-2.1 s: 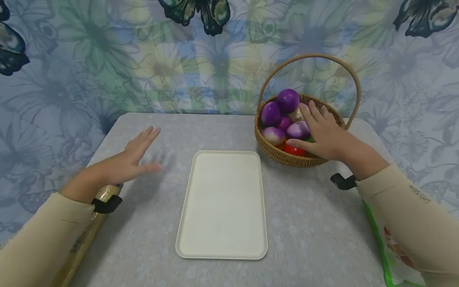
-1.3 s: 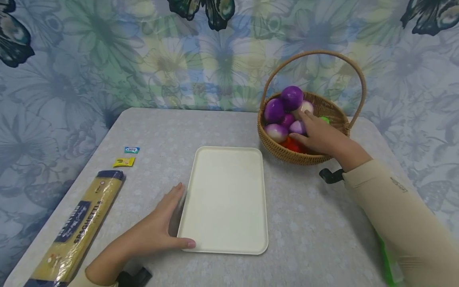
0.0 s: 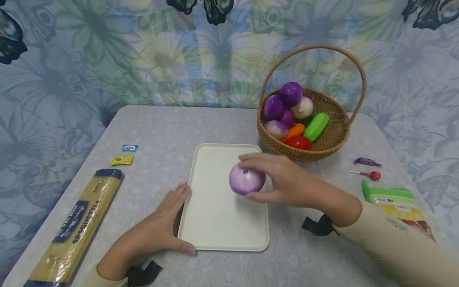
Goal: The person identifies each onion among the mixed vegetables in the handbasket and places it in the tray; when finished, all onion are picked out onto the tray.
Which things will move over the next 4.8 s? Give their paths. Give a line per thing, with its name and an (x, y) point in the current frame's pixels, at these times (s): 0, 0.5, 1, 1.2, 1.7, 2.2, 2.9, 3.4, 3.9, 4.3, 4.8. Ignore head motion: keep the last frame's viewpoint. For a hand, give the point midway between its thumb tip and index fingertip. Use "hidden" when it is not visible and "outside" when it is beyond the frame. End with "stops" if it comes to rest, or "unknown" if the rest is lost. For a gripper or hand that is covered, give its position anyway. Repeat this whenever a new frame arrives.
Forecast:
large pale purple onion: (247, 179) (241, 219) (238, 231) stops
dark purple onion: (291, 93) (291, 93) (291, 93) (291, 93) (291, 93) (289, 94) (292, 92) (248, 154) (242, 195) (247, 189) (245, 194)
right hand: (238, 183) (232, 221) (268, 107) (284, 79) (283, 79) (277, 92) (280, 89) (239, 154) (231, 195) (232, 184) (253, 118)

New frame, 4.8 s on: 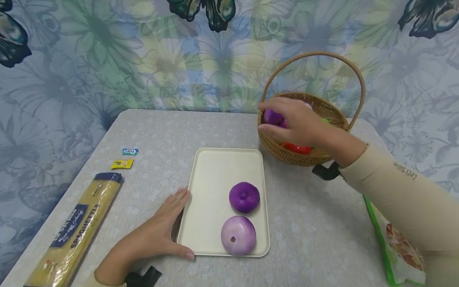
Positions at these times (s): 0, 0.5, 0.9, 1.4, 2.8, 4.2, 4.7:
small purple and white onion: (273, 116) (273, 116) (273, 116) (273, 116) (275, 107) (252, 166) (252, 166)
right hand: (253, 121) (274, 83) (268, 87) (264, 96) (265, 105) (268, 109) (290, 86)

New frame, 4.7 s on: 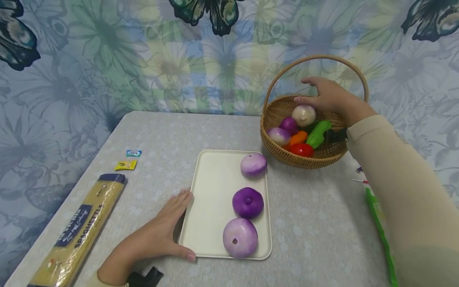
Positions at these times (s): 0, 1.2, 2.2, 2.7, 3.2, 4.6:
white onion: (303, 115) (302, 115) (290, 110) (222, 163) (211, 179) (212, 176)
right hand: (292, 89) (290, 110) (282, 109) (213, 162) (204, 173) (269, 121)

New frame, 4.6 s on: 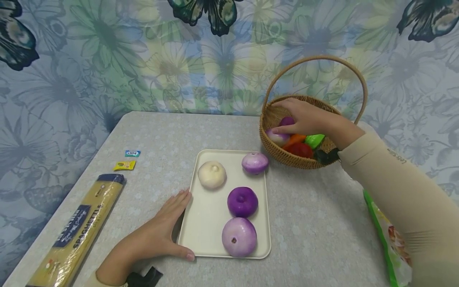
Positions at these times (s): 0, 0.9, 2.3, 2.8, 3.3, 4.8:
purple and white onion: (278, 136) (278, 138) (217, 201) (213, 200) stops
right hand: (268, 120) (267, 140) (209, 202) (213, 188) (255, 113) (273, 127)

